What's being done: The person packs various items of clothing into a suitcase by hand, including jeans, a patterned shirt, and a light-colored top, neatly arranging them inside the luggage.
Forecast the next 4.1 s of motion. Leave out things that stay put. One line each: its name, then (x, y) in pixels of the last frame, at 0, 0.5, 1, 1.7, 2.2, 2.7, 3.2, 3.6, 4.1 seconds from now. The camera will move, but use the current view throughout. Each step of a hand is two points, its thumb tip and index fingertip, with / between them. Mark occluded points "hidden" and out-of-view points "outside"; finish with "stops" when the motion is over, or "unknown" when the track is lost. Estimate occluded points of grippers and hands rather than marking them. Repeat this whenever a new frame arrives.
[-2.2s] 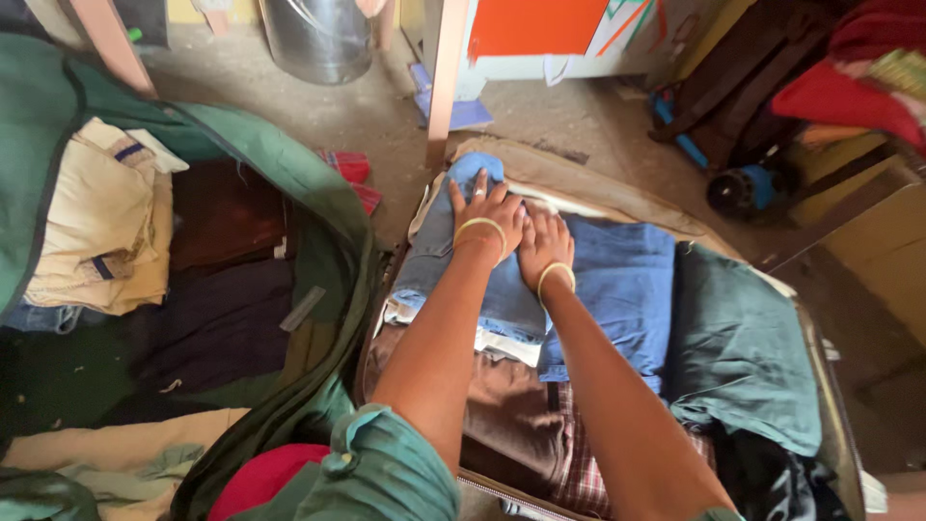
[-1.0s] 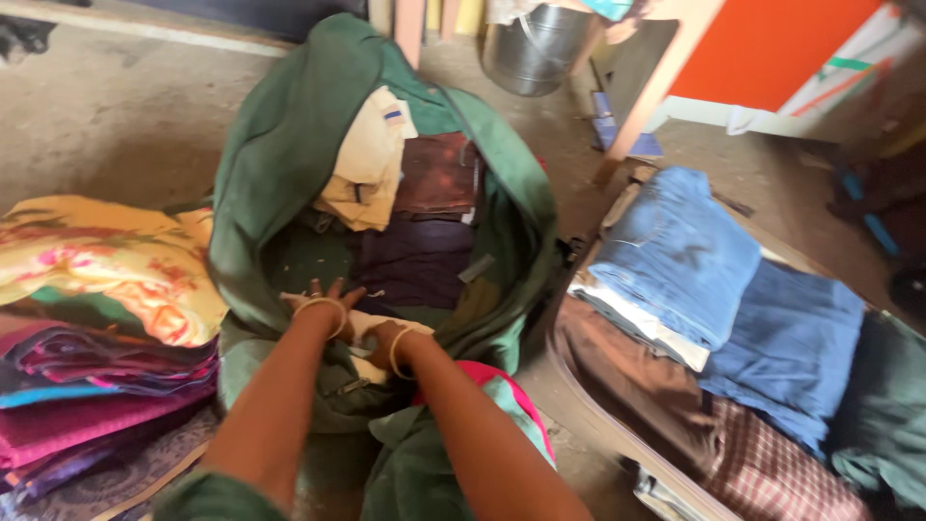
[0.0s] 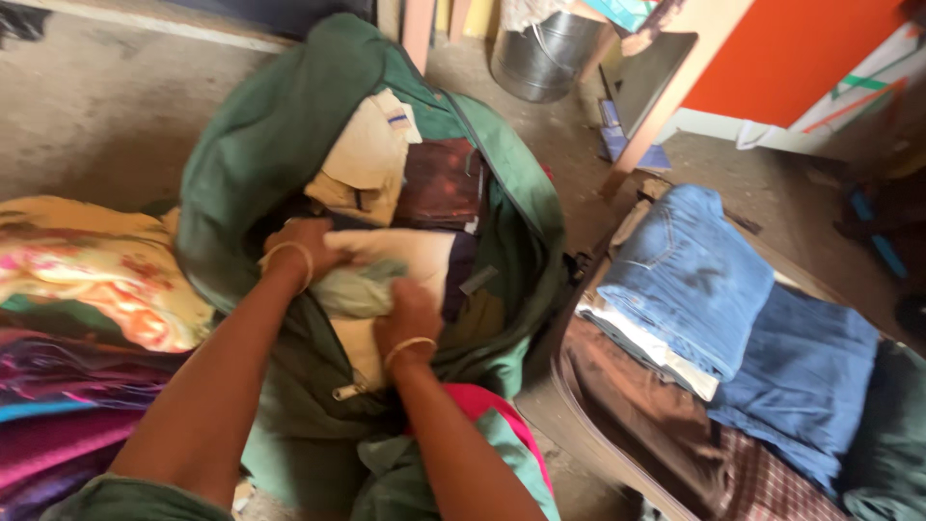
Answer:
cream long-sleeved shirt: (359, 347) (359, 347) (388, 338) (413, 211) (414, 296) (465, 313) outside (765, 371) (707, 339)
pale green garment: (354, 289) (418, 260) (402, 255) (411, 82) (374, 203) stops
folded beige cloth: (398, 258) (368, 199) (394, 276) stops
left hand: (357, 256)/(329, 228) (397, 281)/(393, 235) (379, 310)/(324, 272) (396, 143)/(383, 124) (382, 279)/(358, 274) (473, 286)/(472, 272) (554, 219)/(549, 206) (723, 330)/(733, 291) (697, 397)/(711, 359)
right hand: (390, 310)/(392, 296) (483, 274)/(506, 264) (423, 326)/(479, 291) (477, 194)/(483, 183) (454, 354)/(438, 334) (471, 260)/(460, 264) outside outside (701, 360)/(725, 335)

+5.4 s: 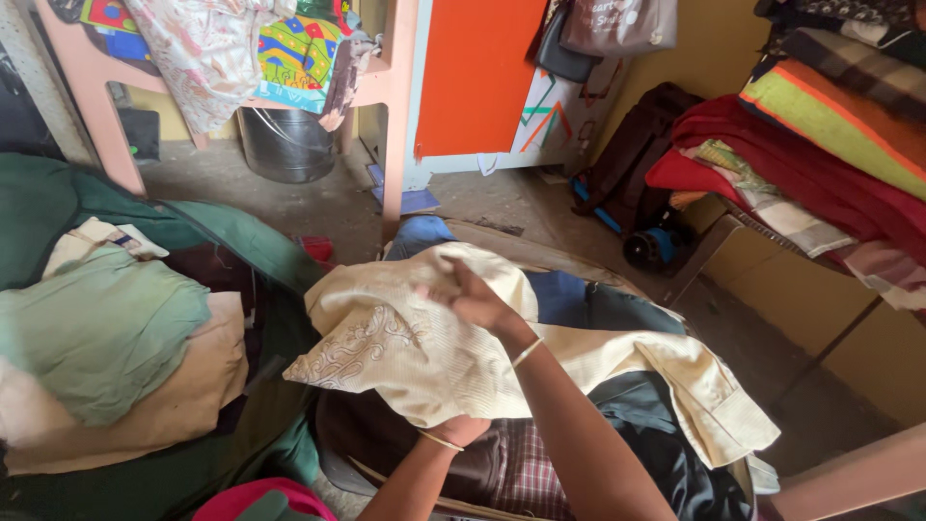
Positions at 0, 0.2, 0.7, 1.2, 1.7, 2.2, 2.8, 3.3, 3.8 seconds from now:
cream long-sleeved shirt: (441, 340) (457, 329) (517, 315) (542, 338) (544, 332) (562, 334) (543, 341) stops
left hand: (496, 400)/(495, 366) (491, 401)/(495, 384) (483, 370)/(479, 341) (505, 389)/(500, 371) (516, 355)/(501, 330) (550, 353)/(557, 346) (529, 320)/(499, 303) (520, 335)/(531, 325) (534, 321)/(523, 336)
right hand: (429, 292)/(448, 259) (497, 279)/(511, 282) (524, 315)/(520, 305) (544, 416)/(538, 402) (531, 378)/(517, 336) (594, 363)/(598, 360) (568, 370)/(559, 334) (538, 343)/(555, 325) (538, 351)/(553, 330)

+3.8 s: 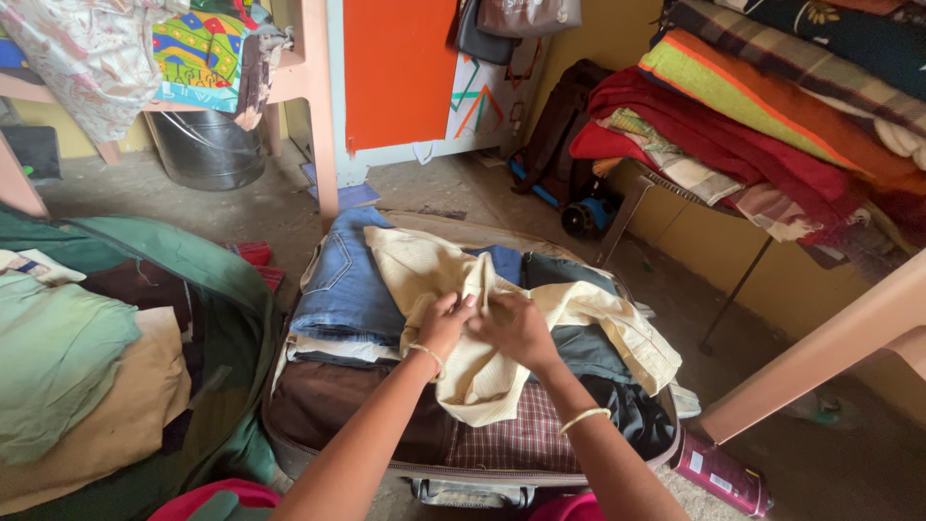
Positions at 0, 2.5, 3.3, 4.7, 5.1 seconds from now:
cream long-sleeved shirt: (480, 321) (578, 42) (497, 262) (470, 276) (478, 295)
left hand: (474, 298)/(466, 313) outside (445, 229)/(429, 206) (430, 206)/(419, 200) (472, 203)/(456, 197)
right hand: (476, 323)/(488, 303) outside (549, 241)/(562, 239) (522, 213)/(533, 199) (481, 224)/(475, 198)

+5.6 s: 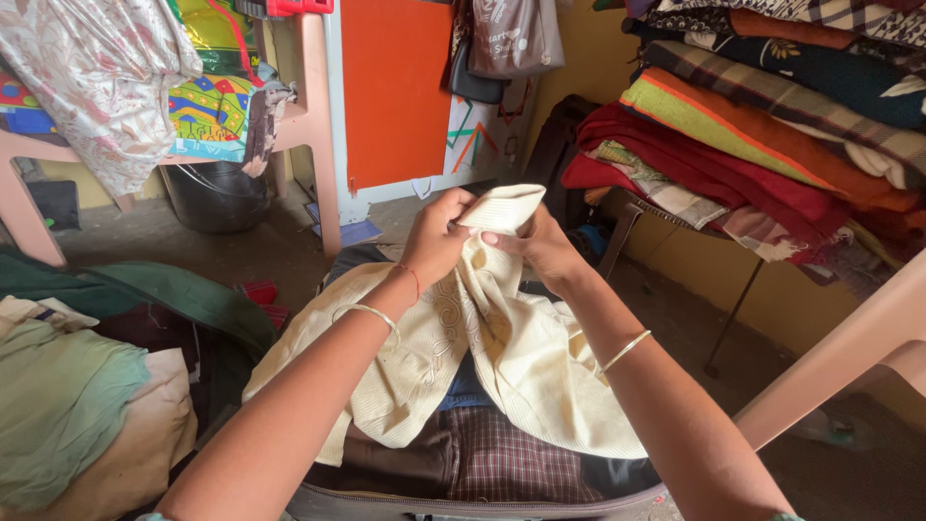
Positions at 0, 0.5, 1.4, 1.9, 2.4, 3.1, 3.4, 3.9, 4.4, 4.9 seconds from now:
cream long-sleeved shirt: (485, 326) (504, 268) (519, 270) (509, 305) (508, 353) (496, 367) (507, 363) (496, 365) stops
left hand: (469, 224)/(476, 204) (427, 265)/(453, 230) (442, 277)/(438, 256) (493, 285)/(466, 262) (495, 360)/(488, 349) (448, 379)/(458, 358) (496, 365)/(494, 337) (481, 400)/(479, 398) (455, 404)/(461, 403) (427, 377)/(433, 371)
right hand: (490, 238)/(506, 202) (561, 114)/(565, 82) (605, 78)/(617, 42) (547, 133)/(553, 111) (612, 341)/(606, 326) (620, 371)/(608, 354) (619, 370)/(606, 354) (620, 372)/(606, 355) (618, 369)/(606, 353) (622, 365)/(614, 350)

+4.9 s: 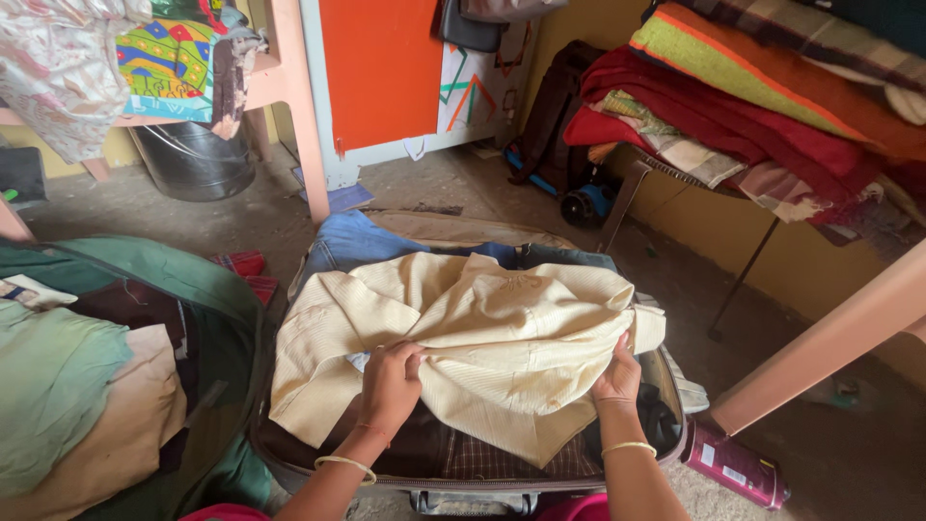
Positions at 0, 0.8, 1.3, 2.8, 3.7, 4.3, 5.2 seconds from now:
cream long-sleeved shirt: (492, 336) (490, 337) (486, 331) (439, 378) (520, 302) (514, 323) (482, 331)
left hand: (417, 355)/(424, 349) (415, 342)/(417, 337) (377, 302)/(378, 288) (480, 281)/(488, 265) (396, 312)/(401, 286) (391, 316)/(396, 316) (337, 262)/(344, 235)
right hand: (623, 334)/(615, 319) (622, 334)/(611, 317) (604, 337)/(596, 312) (510, 294)/(501, 288) (696, 198)/(678, 183) (691, 234)/(684, 216) (601, 271)/(616, 243)

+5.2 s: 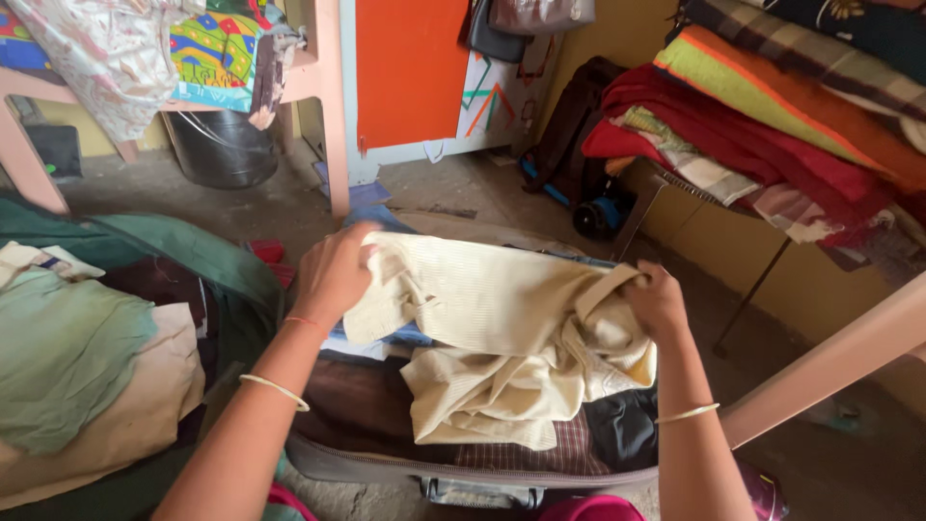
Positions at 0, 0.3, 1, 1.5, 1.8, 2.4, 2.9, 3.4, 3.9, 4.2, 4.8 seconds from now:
cream long-sleeved shirt: (499, 326) (490, 357) (585, 305) (489, 229) (479, 327) (481, 338) (494, 313) (509, 351) (511, 350) (508, 344) (505, 343)
left hand: (369, 250)/(377, 225) (508, 259)/(537, 227) (480, 319)/(472, 239) (383, 265)/(407, 211) (450, 325)/(446, 306) (443, 354)/(445, 339) (432, 292)/(426, 285) (393, 336)/(386, 327) (391, 290)/(394, 286) (410, 308)/(417, 297) (352, 309)/(327, 276)
right hand: (615, 276)/(630, 251) (516, 306)/(498, 273) (742, 245)/(724, 229) (713, 218)/(697, 201) (625, 318)/(621, 308) (621, 346)/(622, 334) (680, 298)/(683, 284) (693, 352)/(703, 336) (661, 365)/(676, 344) (651, 368)/(675, 345) (652, 363)/(675, 342)

